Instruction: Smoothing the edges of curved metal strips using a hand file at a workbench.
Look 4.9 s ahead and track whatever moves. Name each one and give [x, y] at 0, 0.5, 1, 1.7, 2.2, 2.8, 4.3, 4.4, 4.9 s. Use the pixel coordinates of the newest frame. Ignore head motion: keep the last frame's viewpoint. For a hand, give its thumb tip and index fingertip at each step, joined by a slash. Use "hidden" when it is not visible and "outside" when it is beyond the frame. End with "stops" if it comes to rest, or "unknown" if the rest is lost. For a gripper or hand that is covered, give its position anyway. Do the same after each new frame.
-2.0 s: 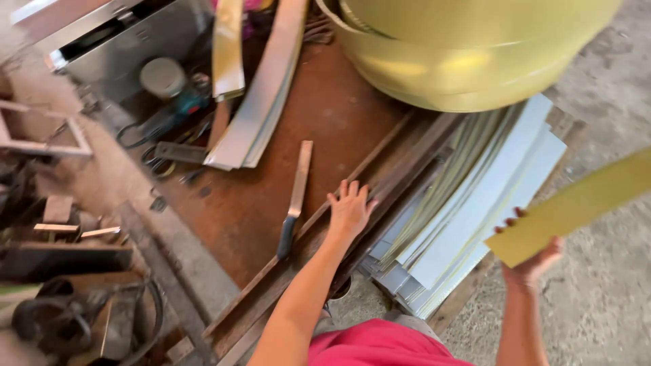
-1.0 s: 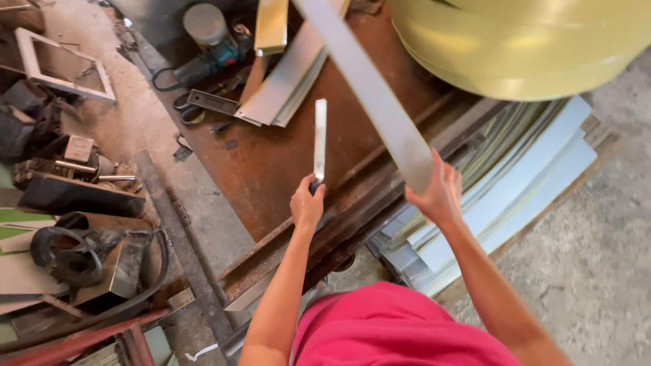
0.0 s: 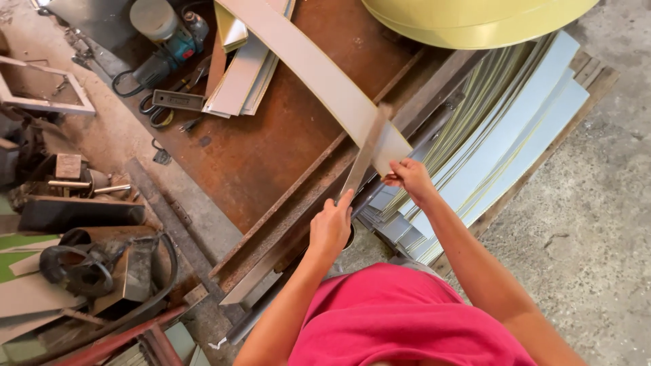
flat metal hand file with black handle: [359, 168] [366, 157] [367, 163] [359, 163] [352, 166] [353, 154] [359, 154] [359, 164] [373, 148]
long curved metal strip, gold on one side and grey on the other: [295, 51] [302, 55] [311, 56] [313, 54] [315, 42] [332, 45] [350, 46] [351, 49] [353, 51]
left hand: [349, 209]/[350, 190] [355, 202]/[356, 182] [358, 210]/[359, 190] [351, 211]/[349, 190] [347, 215]/[344, 194] [347, 199]/[345, 180] [351, 199]/[351, 179] [352, 198]/[353, 181] [364, 188]/[364, 170]
right hand: [392, 161]/[391, 169] [393, 163]/[391, 170] [396, 160]/[393, 166] [403, 153]/[400, 152] [408, 168]/[405, 167] [384, 146]/[381, 149] [391, 149]/[387, 152] [391, 149]/[386, 152] [393, 154]/[388, 159]

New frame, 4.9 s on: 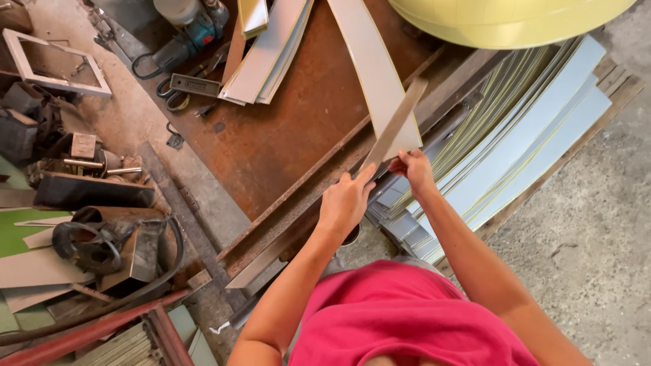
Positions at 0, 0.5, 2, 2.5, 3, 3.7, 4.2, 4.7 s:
flat metal hand file with black handle: [382, 143] [392, 108] [376, 160] [372, 138] [405, 104] [404, 121] stops
long curved metal strip, gold on one side and grey on the other: [366, 46] [365, 52] [368, 61] [362, 41] [362, 36] [371, 42] stops
left hand: [372, 183]/[373, 166] [375, 176]/[377, 154] [368, 197]/[370, 180] [365, 181]/[364, 159] [397, 149]/[397, 131] [398, 153]/[402, 141] [395, 158]/[398, 145] [396, 153]/[395, 153]
right hand: [402, 152]/[397, 157] [406, 160]/[401, 166] [428, 163]/[427, 155] [427, 101]/[434, 98] [430, 99]/[432, 95] [433, 95]/[433, 92] [434, 99]/[434, 94] [443, 112]/[444, 101]

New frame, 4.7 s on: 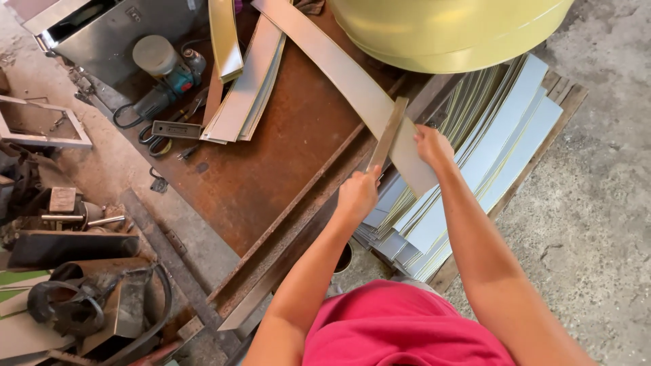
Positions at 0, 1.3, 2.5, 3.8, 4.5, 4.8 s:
flat metal hand file with black handle: [382, 149] [379, 126] [375, 156] [375, 149] [379, 156] [374, 162]
long curved metal strip, gold on one side and grey on the other: [348, 77] [363, 102] [371, 115] [384, 131] [390, 135] [402, 152]
left hand: [377, 177]/[376, 178] [375, 171]/[377, 154] [368, 191]/[372, 175] [371, 184]/[369, 164] [368, 189]/[372, 174] [364, 196]/[368, 180]
right hand: [416, 137]/[416, 128] [409, 147]/[414, 132] [398, 140]/[408, 127] [406, 145]/[412, 129] [409, 150]/[415, 133] [419, 157]/[423, 141]

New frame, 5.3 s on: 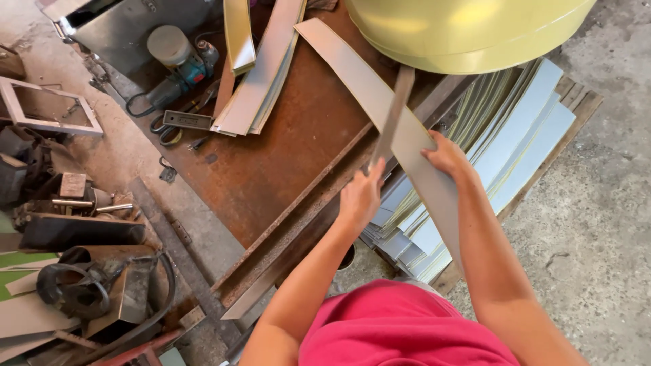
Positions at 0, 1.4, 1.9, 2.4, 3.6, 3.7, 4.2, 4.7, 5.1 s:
flat metal hand file with black handle: [388, 134] [396, 128] [390, 130] [387, 157] [389, 150] [395, 127] [387, 156] [389, 153] [384, 148]
long curved metal strip, gold on one side and grey on the other: [413, 147] [415, 166] [415, 163] [423, 172] [435, 176] [439, 177] [436, 183] [451, 191] [452, 191]
left hand: [381, 180]/[382, 160] [388, 177]/[389, 157] [380, 176]/[385, 157] [382, 194]/[383, 175] [382, 184]/[386, 168] [386, 173]/[389, 153] [380, 192]/[385, 175] [377, 189]/[383, 172] [367, 186]/[379, 166]
right hand: [422, 152]/[430, 132] [423, 144]/[424, 126] [429, 145]/[424, 125] [423, 143]/[425, 129] [433, 150]/[438, 140] [433, 151]/[437, 140] [398, 160]/[425, 117] [412, 186]/[436, 137] [415, 187]/[438, 137]

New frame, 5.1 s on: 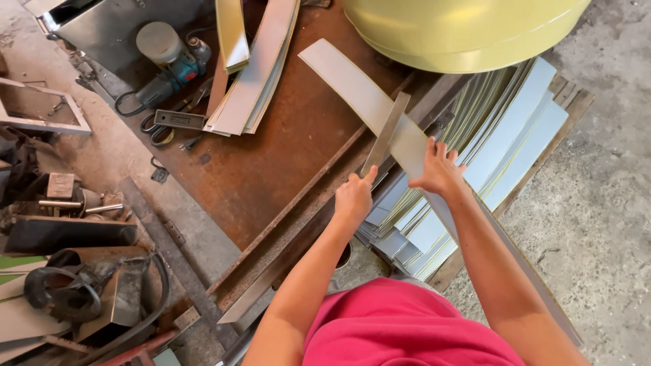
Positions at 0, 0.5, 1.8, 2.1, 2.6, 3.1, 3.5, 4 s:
flat metal hand file with black handle: [379, 148] [361, 185] [370, 159] [360, 181] [367, 136] [372, 149] [383, 136] [387, 127]
long curved metal strip, gold on one side and grey on the other: [448, 191] [472, 177] [499, 182] [504, 180] [505, 177] [487, 183] [499, 194] [495, 206]
left hand: [363, 187]/[374, 167] [354, 223]/[357, 201] [356, 212]/[360, 190] [354, 218]/[356, 199] [359, 185]/[361, 164] [367, 181]/[370, 164] [376, 172]/[380, 156] [381, 167]/[383, 149]
right hand: [411, 187]/[433, 137] [440, 185]/[446, 132] [475, 199]/[476, 144] [479, 194]/[479, 138] [471, 189]/[470, 134] [404, 161]/[413, 114] [411, 170]/[421, 123] [406, 173]/[419, 125]

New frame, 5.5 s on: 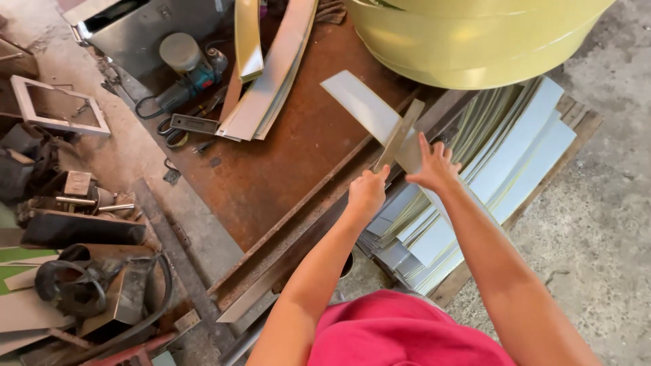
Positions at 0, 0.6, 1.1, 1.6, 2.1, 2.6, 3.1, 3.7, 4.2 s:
flat metal hand file with black handle: [392, 148] [397, 139] [390, 172] [389, 165] [399, 161] [399, 158] [387, 182] [385, 193] [381, 171]
long curved metal strip, gold on one side and grey on the other: [468, 219] [506, 228] [505, 241] [509, 243] [522, 240] [526, 239] [540, 240] [566, 248] [576, 230]
left hand: [377, 184]/[387, 166] [384, 185]/[386, 166] [395, 201]/[404, 209] [387, 189]/[386, 211] [389, 195]/[393, 219] [390, 208]/[380, 210] [389, 214]/[380, 218] [386, 228]/[374, 236] [378, 214]/[370, 225]
right hand: [408, 182]/[423, 133] [441, 205]/[450, 150] [442, 212]/[452, 160] [443, 213]/[455, 159] [459, 216]/[466, 162] [467, 225]/[476, 168] [483, 228]/[490, 172] [507, 245]/[518, 186] [521, 234]/[523, 178]

